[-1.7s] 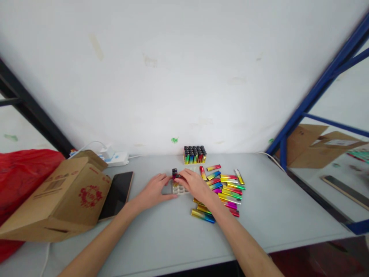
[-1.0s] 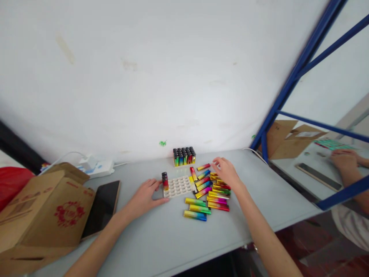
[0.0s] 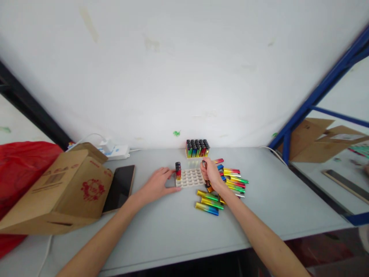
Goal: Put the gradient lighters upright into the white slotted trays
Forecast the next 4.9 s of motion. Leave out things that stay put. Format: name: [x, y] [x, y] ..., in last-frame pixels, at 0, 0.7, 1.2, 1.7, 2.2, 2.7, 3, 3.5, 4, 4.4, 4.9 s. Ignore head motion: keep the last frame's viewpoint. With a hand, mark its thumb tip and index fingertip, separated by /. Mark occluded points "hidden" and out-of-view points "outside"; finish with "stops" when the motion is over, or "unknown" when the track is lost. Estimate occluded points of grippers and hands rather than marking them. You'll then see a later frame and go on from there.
silver-gold gradient lighter: [205, 165] [198, 170] [179, 179] [180, 175] stops
red-gold gradient lighter: [232, 171] [232, 171] [232, 171] [232, 171] [232, 171] [232, 171] [243, 165] [198, 159] [199, 171] [196, 174] [187, 179]
right hand: [201, 155]/[205, 170] [191, 167]/[192, 172] [176, 178]/[180, 179] [202, 162]/[203, 166] [238, 166]/[234, 163] [236, 171]/[236, 171] [246, 161]/[244, 158] [193, 157]/[190, 155] [188, 167]/[196, 179] [186, 171]/[195, 180] [182, 176]/[189, 184]

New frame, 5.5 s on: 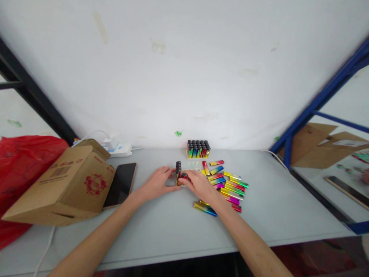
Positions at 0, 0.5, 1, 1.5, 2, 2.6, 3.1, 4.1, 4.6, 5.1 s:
blue-gold gradient lighter: [217, 170] [217, 170] [217, 169] [214, 161] [200, 167] [200, 168] [197, 173] [189, 171] [185, 170] [183, 169]
right hand: [177, 181]/[180, 181] [174, 184]/[183, 184] [220, 169]/[215, 167] [215, 162]/[215, 160] [201, 160]/[199, 161] [194, 163]/[195, 168] [190, 171]/[194, 179] [187, 167]/[188, 173] [184, 170]/[183, 172] [214, 163]/[212, 164]

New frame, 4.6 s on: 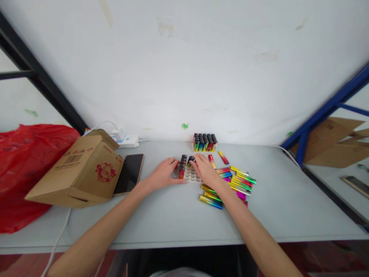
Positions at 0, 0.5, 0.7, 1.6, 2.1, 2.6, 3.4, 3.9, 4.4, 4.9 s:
green-gold gradient lighter: [247, 178] [247, 178] [247, 178] [247, 178] [247, 178] [247, 176] [263, 171] [209, 154] [205, 163] [201, 163]
right hand: [189, 163]/[189, 164] [221, 157]/[219, 158] [224, 156]/[223, 157] [257, 179]/[254, 179] [246, 188]/[243, 185] [251, 174]/[249, 173] [263, 166]/[261, 165] [200, 148]/[209, 161] [198, 160]/[204, 170] [195, 160]/[199, 168]

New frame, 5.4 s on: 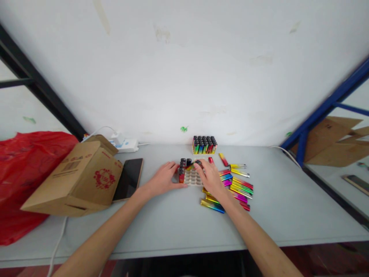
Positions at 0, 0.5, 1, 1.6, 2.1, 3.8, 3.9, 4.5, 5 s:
silver-gold gradient lighter: [240, 173] [240, 173] [240, 173] [240, 173] [241, 167] [219, 155] [219, 157] [212, 162] [203, 167]
left hand: [188, 186]/[180, 174] [187, 185]/[179, 174] [188, 184]/[179, 173] [188, 183]/[179, 174] [191, 175]/[187, 165] [193, 180]/[185, 168] stops
right hand: [194, 165]/[194, 170] [189, 170]/[190, 170] [204, 160]/[206, 166] [247, 172]/[246, 169] [242, 171]/[242, 165] [212, 153]/[214, 164] [212, 155]/[219, 169] [204, 160]/[209, 168] [200, 162]/[207, 172]

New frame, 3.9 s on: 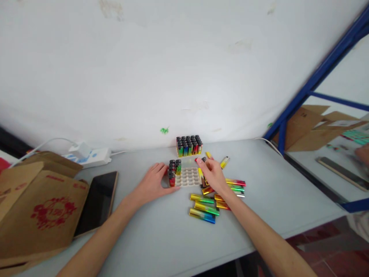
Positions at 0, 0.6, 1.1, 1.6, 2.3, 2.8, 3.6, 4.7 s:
silver-gold gradient lighter: [204, 162] [198, 168] [187, 176] [178, 173] stops
red-gold gradient lighter: [236, 182] [236, 182] [236, 182] [236, 182] [236, 182] [236, 182] [238, 163] [194, 168]
right hand: [197, 159]/[206, 172] [189, 165]/[196, 173] [184, 169]/[193, 178] [177, 174]/[181, 174] [227, 152]/[224, 151] [246, 181]/[243, 178] [237, 158]/[235, 157] [188, 166]/[191, 174]

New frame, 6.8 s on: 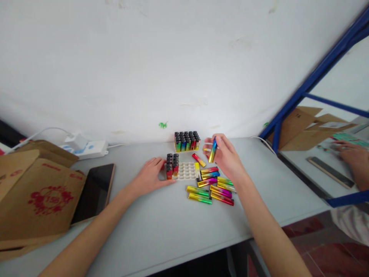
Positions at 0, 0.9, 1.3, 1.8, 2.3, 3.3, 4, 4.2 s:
blue-gold gradient lighter: [213, 150] [197, 160] [192, 163] [181, 170] [179, 172] [176, 174] stops
green-gold gradient lighter: [200, 199] [200, 199] [200, 199] [200, 199] [200, 199] [200, 198] [195, 159] [188, 156]

